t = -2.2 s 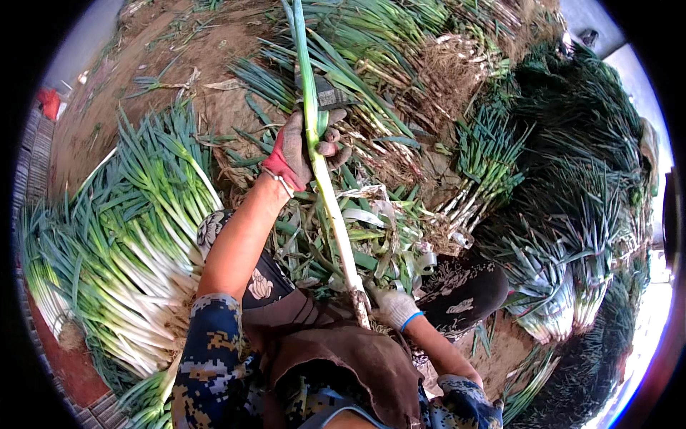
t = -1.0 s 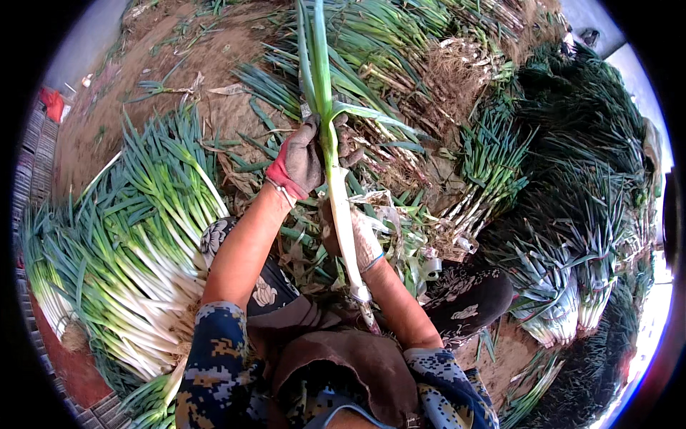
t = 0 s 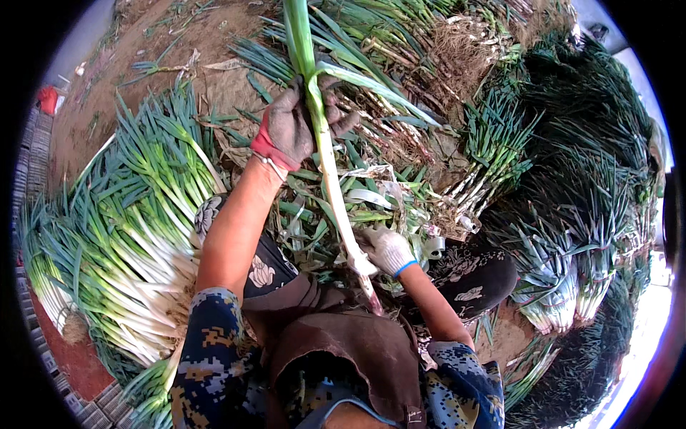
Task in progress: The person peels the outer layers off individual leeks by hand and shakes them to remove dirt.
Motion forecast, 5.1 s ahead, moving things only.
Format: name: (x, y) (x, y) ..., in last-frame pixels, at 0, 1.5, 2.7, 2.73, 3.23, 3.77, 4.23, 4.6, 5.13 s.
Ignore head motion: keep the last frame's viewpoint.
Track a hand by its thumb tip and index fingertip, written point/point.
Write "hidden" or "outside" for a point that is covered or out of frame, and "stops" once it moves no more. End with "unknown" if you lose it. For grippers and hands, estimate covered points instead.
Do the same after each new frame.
long leek with thick white stalk: (326, 153) (262, 129) (147, 214) (147, 210) hidden hidden hidden hidden hidden
leek with forked leaves and reddish base: hidden hidden (319, 107) (320, 106) (310, 133) (314, 147) (325, 156) (308, 140) (313, 147)
left hand: (296, 77)/(330, 76) (257, 70)/(265, 70) (161, 228)/(159, 228) (161, 217)/(159, 216) (274, 107)/(287, 126) (299, 89)/(313, 87) (307, 94)/(322, 93) (278, 80)/(309, 73) (271, 69)/(328, 64)
right hand: (363, 249)/(365, 233) (357, 289)/(353, 280) (368, 156)/(375, 142) (366, 156)/(373, 144) (365, 244)/(370, 231) (339, 185)/(338, 176) (330, 158)/(327, 155) (370, 245)/(374, 238) (326, 176)/(321, 172)

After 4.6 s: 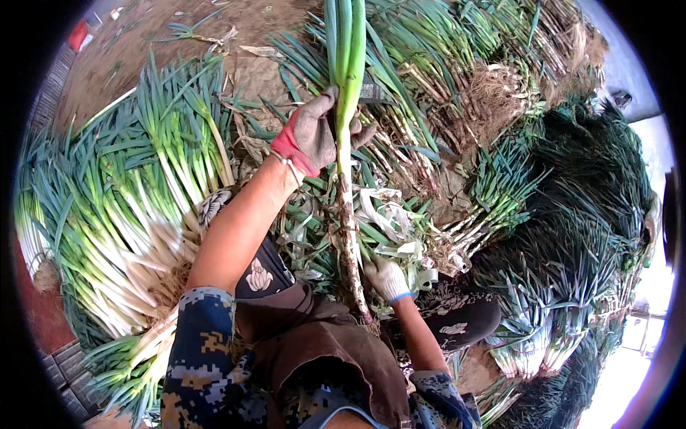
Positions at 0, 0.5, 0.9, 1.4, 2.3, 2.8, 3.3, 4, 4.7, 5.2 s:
leek with forked leaves and reddish base: (343, 156) (348, 164) (358, 163) (359, 173) (364, 164) (365, 162) (369, 168) (384, 184) (372, 181) (364, 171)
left hand: (330, 88)/(361, 90) (327, 75)/(384, 88) (343, 90)/(362, 99) (356, 98)/(374, 108) (349, 93)/(379, 103) (368, 100)/(374, 107) (355, 100)/(379, 107) (380, 135)/(394, 143) (371, 122)/(388, 129) (361, 104)/(376, 112)
right hand: (368, 266)/(373, 260) (354, 195)/(346, 190) (351, 179)/(359, 176) (361, 193)/(357, 190) (368, 227)/(358, 224) (370, 163)/(364, 157) (378, 183)/(365, 174) (365, 201)/(365, 195) (358, 208)/(358, 199) (361, 185)/(360, 175)

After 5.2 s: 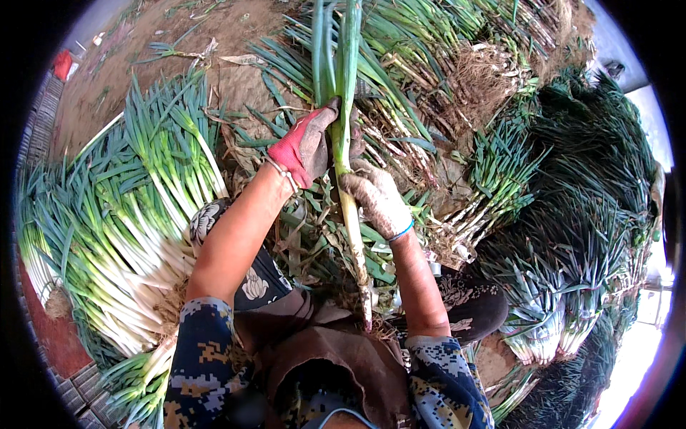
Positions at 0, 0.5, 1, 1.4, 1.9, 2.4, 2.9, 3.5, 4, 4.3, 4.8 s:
leek with forked leaves and reddish base: (343, 172) (337, 173) (331, 179) (333, 179) (301, 149) (298, 151) (308, 130) (255, 111) (146, 196) (165, 211) hidden
thin leek with sparse leaves: hidden hidden hidden hidden hidden hidden hidden hidden hidden (352, 129) (329, 122)
pale strip of leek skin: hidden hidden hidden hidden hidden hidden hidden (363, 275) (370, 234) (369, 206) hidden
left hand: (331, 103)/(350, 108) (330, 96)/(360, 111) (335, 104)/(357, 119) (336, 100)/(361, 113) (271, 69)/(293, 72) (262, 77)/(273, 78) (300, 84)/(333, 93) (260, 71)/(261, 73) (140, 184)/(145, 189) (173, 221)/(177, 229) (171, 176)/(172, 175)
right hand: (340, 186)/(340, 176) (349, 197)/(345, 191) (345, 195)/(342, 187) (349, 219)/(344, 211) (397, 241)/(400, 232) (320, 217)/(315, 215) (331, 241)/(324, 241) (382, 330)/(379, 327) (384, 225)/(389, 214) (384, 172)/(395, 171) (357, 174)/(362, 169)

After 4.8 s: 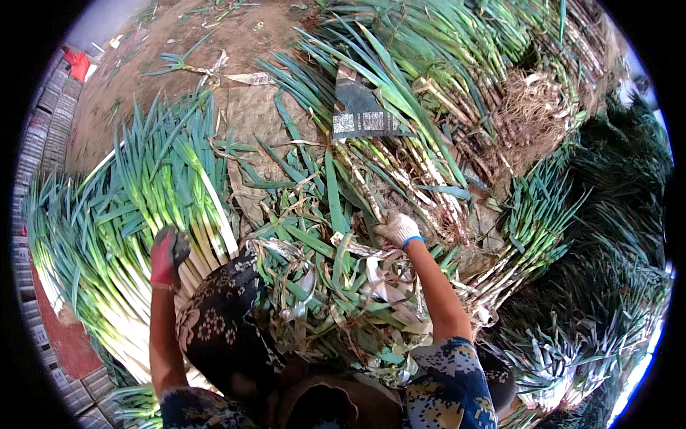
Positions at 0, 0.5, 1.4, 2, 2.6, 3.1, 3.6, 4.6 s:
thin leek with sparse leaves: (349, 166) (313, 227) (570, 172) (524, 264) (523, 253) (523, 253) hidden hidden
pair of leeks with muddy stalks: hidden hidden hidden (379, 155) (379, 155) (354, 178) (326, 271) (336, 250)
left hand: (170, 232)/(173, 227) (291, 164)/(312, 181) (477, 298)/(480, 272) (338, 270)/(342, 241) (318, 272)/(324, 247) (316, 225)/(320, 213) (297, 181)/(321, 194) (333, 200)/(334, 189)
right hand: (380, 230)/(387, 221) (359, 346)/(372, 317) (498, 273)/(507, 267) (483, 289)/(496, 290) (410, 202)/(417, 185) (389, 251)/(393, 236) (366, 371)/(377, 344) (361, 313)/(377, 290)

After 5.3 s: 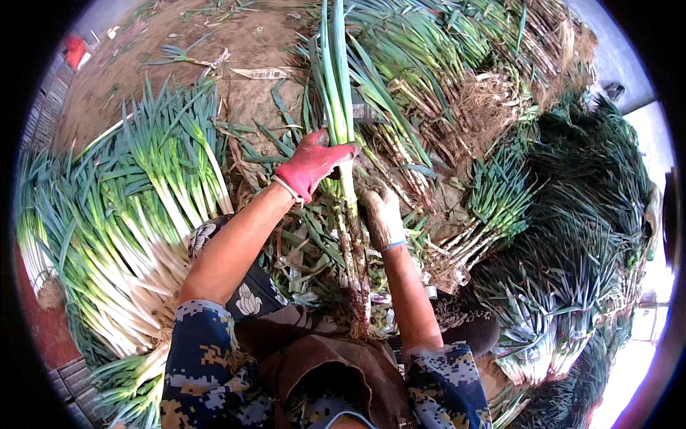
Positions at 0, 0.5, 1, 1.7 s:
pair of leeks with muddy stalks: (347, 191) (338, 194) (344, 208) (323, 191)
left hand: (353, 147)/(352, 140) (345, 133)/(350, 135) (357, 152)/(364, 146) (301, 90)/(357, 103)
right hand: (364, 193)/(358, 185) (374, 220)/(367, 213) (355, 211)/(344, 204) (390, 241)/(395, 236)

